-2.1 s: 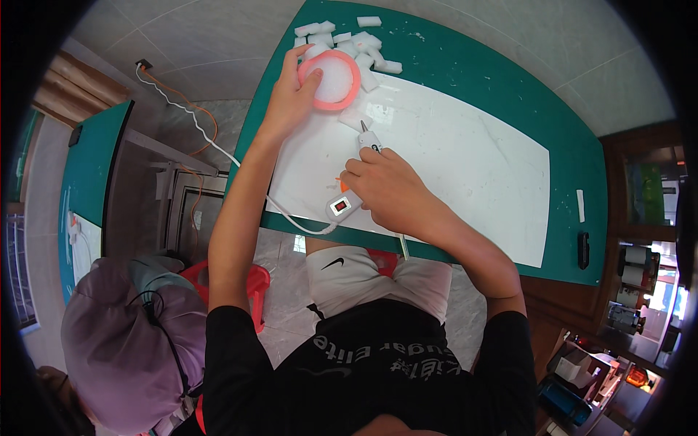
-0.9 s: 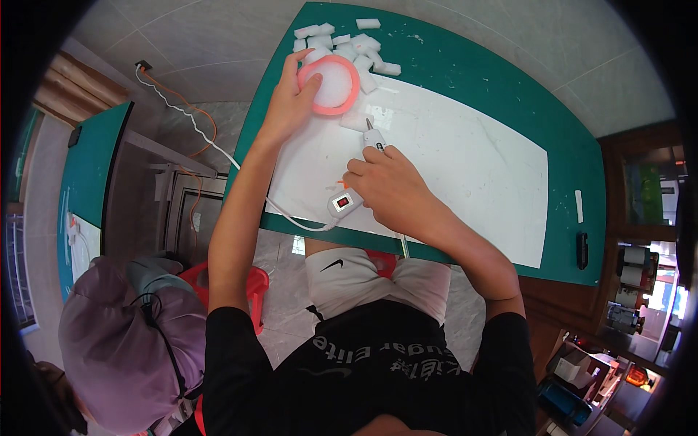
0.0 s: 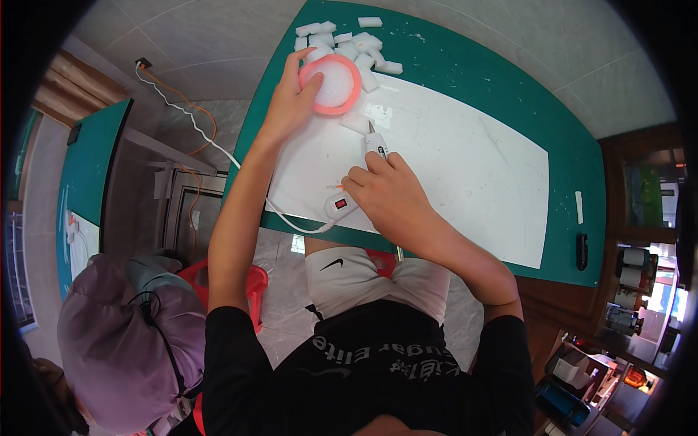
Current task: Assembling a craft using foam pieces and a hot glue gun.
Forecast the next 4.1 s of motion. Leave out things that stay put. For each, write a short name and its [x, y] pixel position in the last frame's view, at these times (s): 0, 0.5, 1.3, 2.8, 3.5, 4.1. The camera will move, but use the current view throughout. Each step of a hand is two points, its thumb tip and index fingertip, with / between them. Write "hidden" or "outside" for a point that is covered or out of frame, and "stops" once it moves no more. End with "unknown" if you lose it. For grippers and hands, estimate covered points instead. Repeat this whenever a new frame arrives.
pink foam ring with white base: [332, 84] [332, 85] [331, 85] [351, 73] [365, 76] [377, 82]
white hot glue gun: [374, 169] [374, 170] [392, 175] stops
white foam block: [354, 122] [354, 122] [354, 122] [408, 99] [420, 123] [415, 132]
left hand: [320, 75]/[312, 51] [321, 76]/[313, 53] [320, 77]/[311, 52] [334, 63]/[317, 40] [344, 71]/[316, 31] [355, 80]/[334, 35]
right hand: [376, 196]/[353, 187] [374, 198]/[355, 176] [386, 154]/[393, 129] [420, 95]/[424, 88] [435, 106]/[416, 104] [429, 112]/[416, 111]

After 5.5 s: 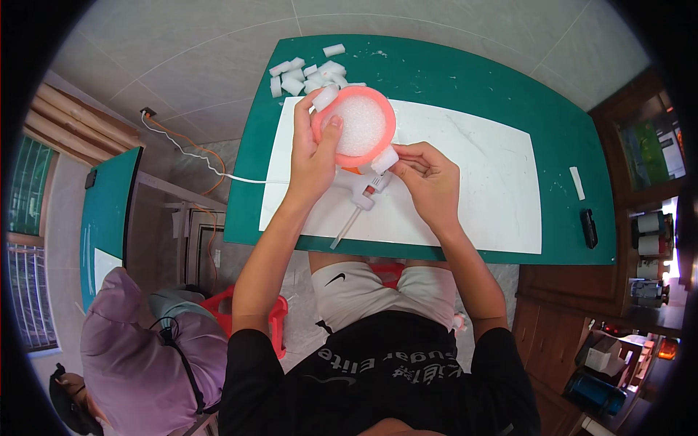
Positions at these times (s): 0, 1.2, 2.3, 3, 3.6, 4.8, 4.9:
pink foam ring with white base: [356, 126] [386, 149] [432, 166] [444, 178] [439, 189] [462, 184] [465, 183]
white foam block: [384, 160] [407, 195] [416, 203] [405, 182] [401, 196] [425, 180] [429, 179]
left hand: [337, 117]/[325, 89] [372, 135]/[360, 90] [420, 170]/[412, 125] [413, 139]/[415, 124] [419, 142]/[445, 136] [311, 165]/[329, 140] [321, 187]/[344, 159]
right hand: [392, 161]/[391, 147] [440, 163]/[442, 129] [445, 172]/[456, 133] [454, 186]/[463, 151] [446, 198]/[454, 156] [469, 194]/[484, 163] [472, 194]/[487, 162]

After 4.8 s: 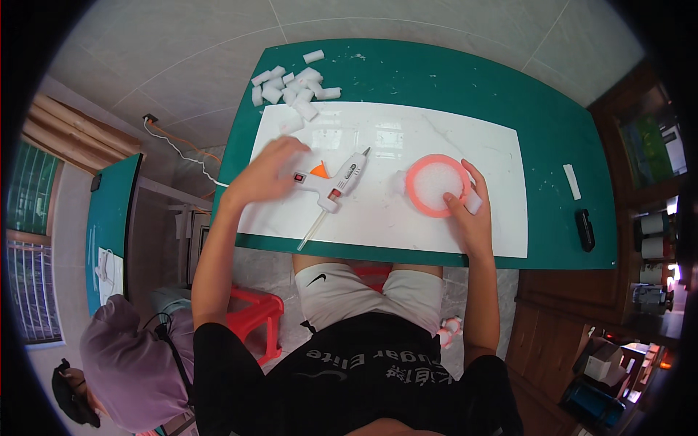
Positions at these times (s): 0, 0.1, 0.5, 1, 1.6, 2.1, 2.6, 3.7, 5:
pink foam ring with white base: [437, 185] [440, 184] [431, 184] [417, 175] [405, 175] [405, 176] [405, 176] [417, 175] [407, 185]
white hot glue gun: [336, 181] [340, 181] [339, 181] [311, 156] [327, 159] [328, 160] [325, 161] [309, 171] [309, 171]
white foam block: [398, 182] [401, 181] [391, 182] [377, 172] [363, 175] [363, 176] [363, 177] [374, 170] hidden
white foam block: [290, 124] [290, 124] [290, 124] [290, 124] [290, 124] [290, 124] [290, 124] [290, 124] [393, 166]
left hand: [287, 170]/[303, 145] [296, 191]/[318, 164] [302, 190]/[327, 169] [309, 176]/[315, 162] [325, 181]/[328, 173] [323, 185]/[324, 170] [323, 185]/[326, 173] [280, 160]/[293, 139] [393, 183]/[395, 161]
right hand: [444, 196]/[461, 162] [446, 195]/[464, 162] [439, 197]/[457, 163] [423, 191]/[448, 155] [409, 192]/[435, 155] unknown

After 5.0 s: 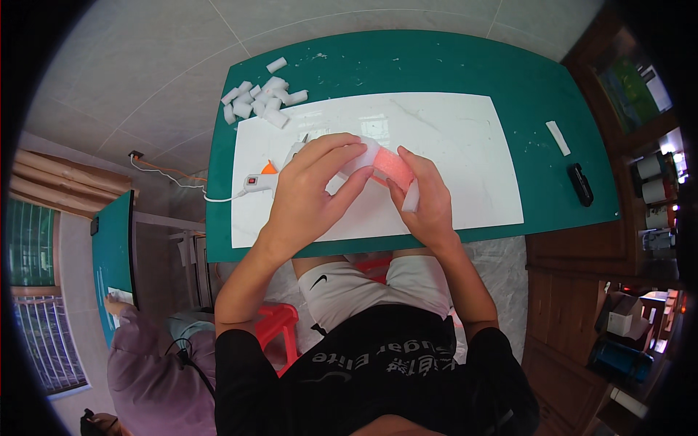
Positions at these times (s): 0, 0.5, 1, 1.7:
pink foam ring with white base: [382, 171] [381, 174] [374, 184] [373, 187]
left hand: [363, 172]/[360, 150] [358, 173]/[366, 145] [344, 153]/[367, 143] [346, 163]/[368, 146]
right hand: [394, 183]/[400, 148] [393, 185]/[403, 147] [387, 194]/[394, 149] [386, 197]/[391, 151]

